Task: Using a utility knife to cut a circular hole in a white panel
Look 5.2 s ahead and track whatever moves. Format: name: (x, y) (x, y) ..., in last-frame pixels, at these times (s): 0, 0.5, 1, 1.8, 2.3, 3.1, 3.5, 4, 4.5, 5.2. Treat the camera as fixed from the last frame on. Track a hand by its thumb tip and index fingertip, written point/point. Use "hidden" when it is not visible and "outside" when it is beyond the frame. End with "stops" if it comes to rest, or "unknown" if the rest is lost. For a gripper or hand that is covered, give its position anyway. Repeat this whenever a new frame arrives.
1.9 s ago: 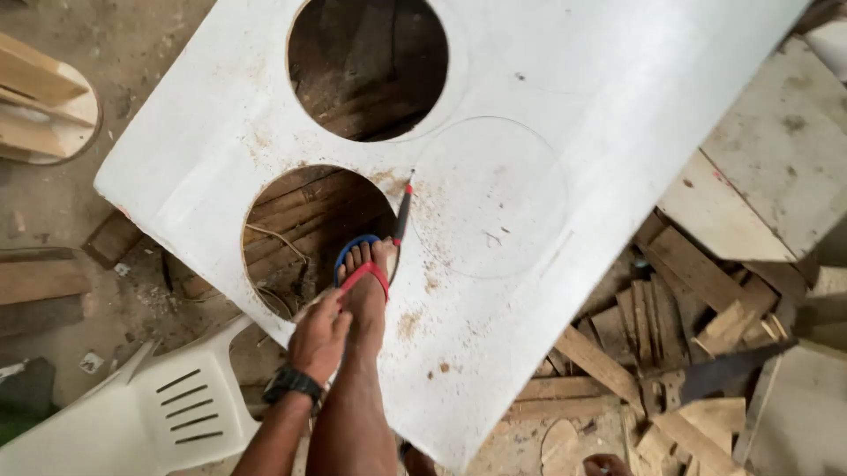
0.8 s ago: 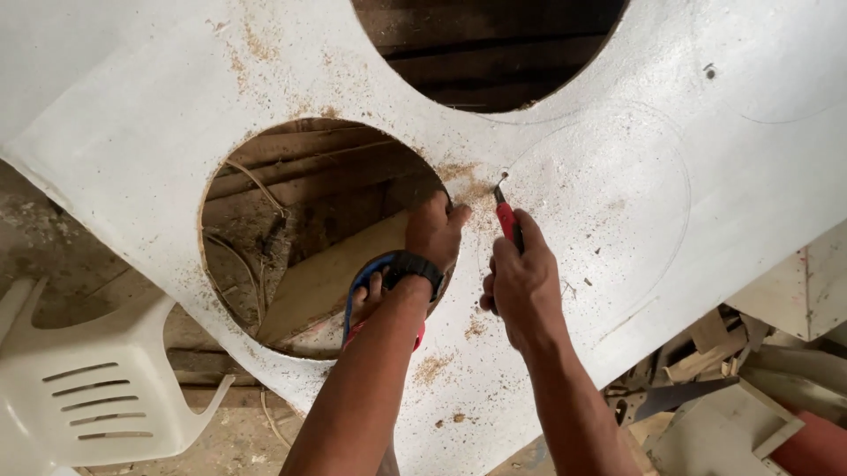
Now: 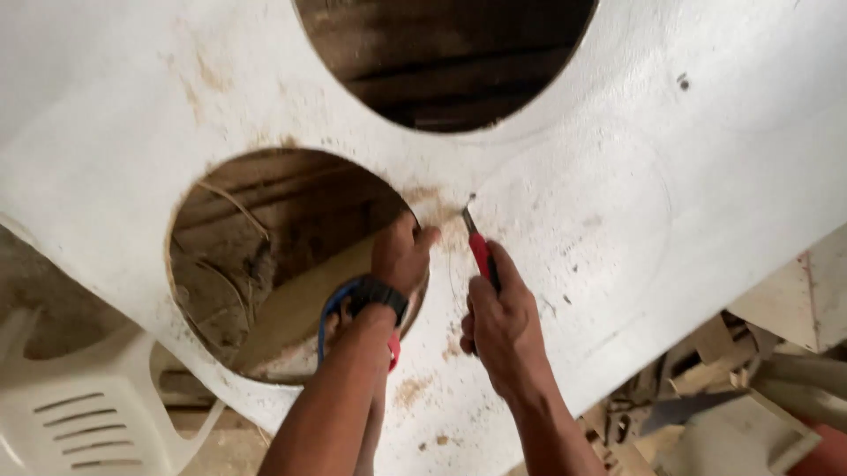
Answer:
red and black handled keyhole saw knife: (479, 247) (482, 261) (474, 251) (505, 283) (492, 293) (471, 244) (490, 287) (483, 310) (474, 246) (476, 285)
left hand: (437, 223)/(418, 239) (437, 229)/(418, 245) (439, 235)/(425, 244) (443, 229)/(432, 228) (439, 229)/(426, 232) (444, 234)/(425, 246) (445, 225)/(422, 248) (449, 225)/(424, 249) (446, 222)/(429, 240) (441, 228)/(418, 249)
right hand: (481, 275)/(490, 235) (485, 291)/(499, 252) (472, 278)/(481, 247) (488, 328)/(488, 279) (484, 336)/(493, 289) (469, 269)/(480, 239) (487, 327)/(498, 283) (485, 341)/(489, 295) (473, 276)/(469, 241) (474, 320)/(481, 274)

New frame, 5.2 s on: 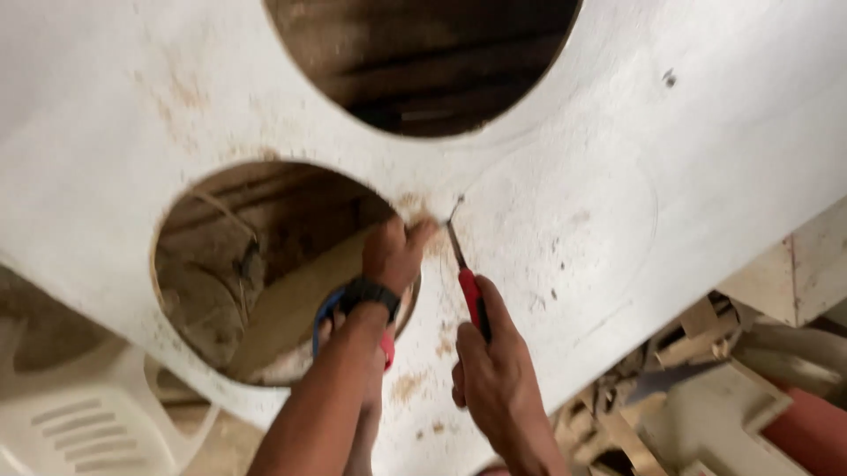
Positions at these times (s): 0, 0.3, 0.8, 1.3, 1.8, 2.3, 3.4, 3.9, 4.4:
red and black handled keyhole saw knife: (468, 283) (462, 239) (460, 268) (469, 292) (457, 260) (456, 261) (462, 255) (447, 249) (469, 319)
right hand: (468, 318)/(473, 268) (462, 279)/(465, 240) (462, 292)/(457, 248) (470, 329)/(480, 282) (459, 289)/(463, 253) (453, 285)/(458, 249) (460, 301)/(462, 260) (455, 282)/(444, 247) (471, 346)/(474, 298)

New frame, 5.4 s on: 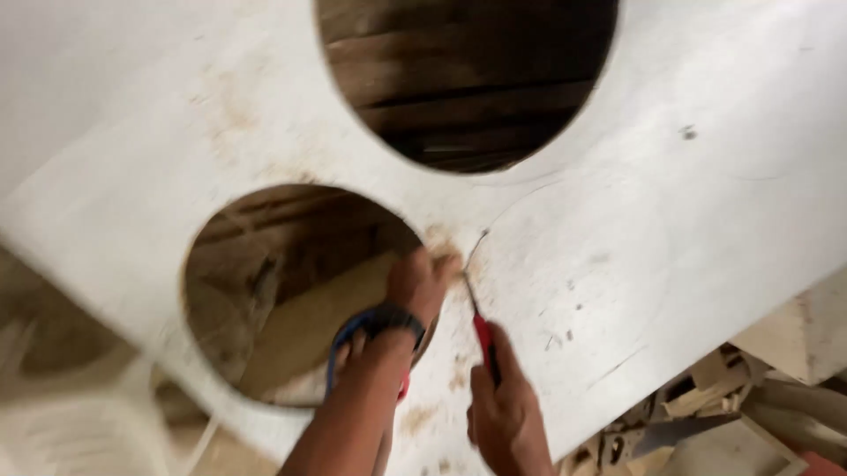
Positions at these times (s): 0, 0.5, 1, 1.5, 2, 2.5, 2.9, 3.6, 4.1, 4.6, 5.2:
red and black handled keyhole saw knife: (482, 328) (475, 301) (473, 270) (468, 309) (481, 339) (472, 274) (473, 312) (475, 295) (487, 340) (480, 326) (490, 361)
right hand: (483, 351)/(482, 308) (479, 320)/(475, 279) (469, 295)/(473, 262) (474, 330)/(472, 288) (485, 354)/(491, 309) (470, 318)/(475, 278) (476, 339)/(480, 296) (479, 330)/(473, 287) (484, 387)/(491, 334) (482, 355)/(484, 307) (492, 395)/(500, 340)

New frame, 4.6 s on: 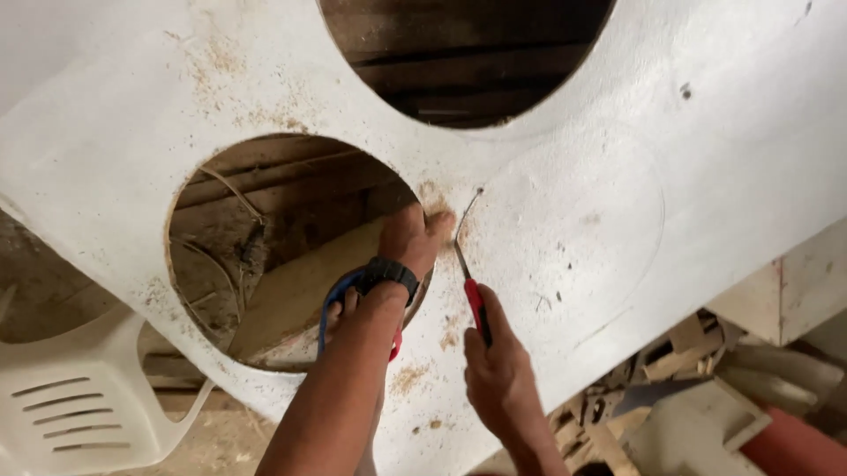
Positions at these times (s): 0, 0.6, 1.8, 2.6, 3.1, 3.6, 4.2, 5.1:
red and black handled keyhole saw knife: (472, 291) (483, 325) (478, 309) (458, 255) (462, 274) (481, 322) (470, 293) (468, 313)
left hand: (451, 206)/(428, 222) (450, 200)/(430, 217) (443, 222)/(429, 223) (445, 229)/(428, 229) (442, 228)/(427, 217) (440, 228)/(428, 221) (442, 225)/(428, 221) (436, 240)/(420, 238)
right hand: (475, 318)/(475, 272) (486, 357)/(493, 304) (472, 339)/(479, 294) (453, 287)/(459, 247) (466, 312)/(469, 269) (469, 365)/(478, 310) (469, 323)/(473, 279) (470, 347)/(469, 298)

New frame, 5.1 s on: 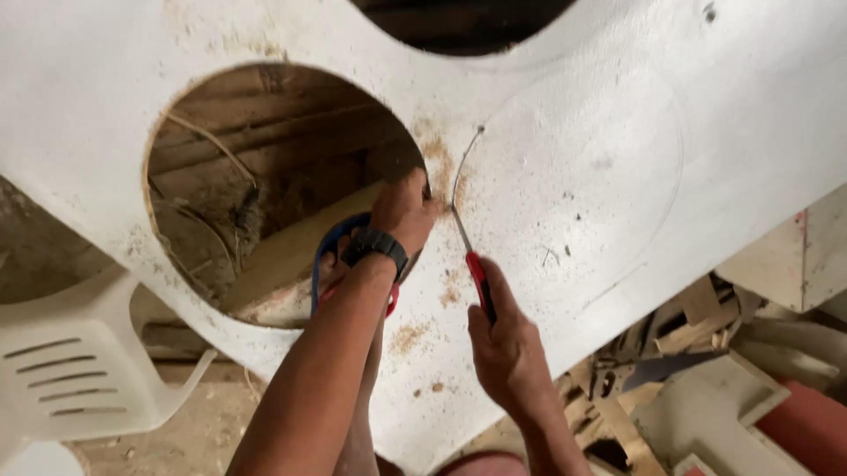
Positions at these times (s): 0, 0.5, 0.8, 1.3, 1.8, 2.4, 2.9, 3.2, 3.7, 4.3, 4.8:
red and black handled keyhole saw knife: (475, 266) (463, 209) (472, 270) (470, 240) (493, 289) (478, 253) (469, 227) (472, 226) (475, 267) (473, 259) (463, 243)
left hand: (441, 200)/(424, 198) (449, 209)/(431, 191) (449, 208)/(427, 188) (452, 201)/(433, 178) (445, 201)/(424, 186) (443, 204)/(420, 188) (444, 209)/(422, 192) (442, 206)/(424, 182) (441, 214)/(421, 182) (433, 210)/(428, 166) (451, 201)/(433, 172)
right hand: (477, 300)/(476, 252) (453, 244)/(453, 199) (469, 288)/(475, 234) (469, 270)/(464, 218) (496, 335)/(495, 277) (480, 299)/(473, 242) (470, 269)/(459, 222) (471, 287)/(464, 236) (471, 313)/(480, 263) (478, 305)/(488, 257) (467, 296)/(476, 245)

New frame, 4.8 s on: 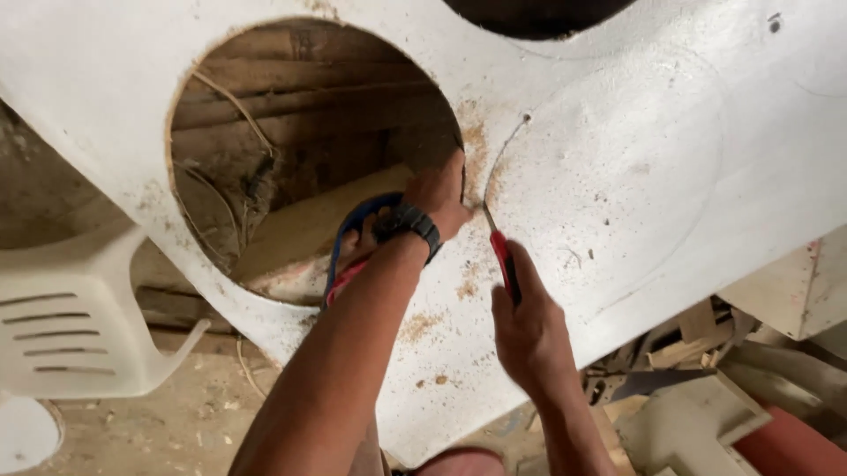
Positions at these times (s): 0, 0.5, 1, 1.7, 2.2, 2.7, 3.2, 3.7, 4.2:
red and black handled keyhole saw knife: (499, 243) (492, 230) (506, 275) (507, 258) (521, 317) (499, 259) (503, 233) (511, 305) (492, 234)
left hand: (480, 200)/(464, 168) (480, 202)/(459, 164) (472, 213)/(460, 170) (469, 207)/(457, 165) (468, 210)/(458, 165) (473, 211)/(459, 176) (479, 211)/(468, 160) (466, 221)/(455, 170) (472, 220)/(454, 180)
right hand: (500, 298)/(510, 247) (486, 262)/(495, 216) (498, 316)/(509, 264) (498, 309)/(509, 260) (520, 360)/(530, 302) (501, 283)/(507, 234) (503, 298)/(511, 251) (507, 365)/(514, 300) (486, 282)/(491, 229)

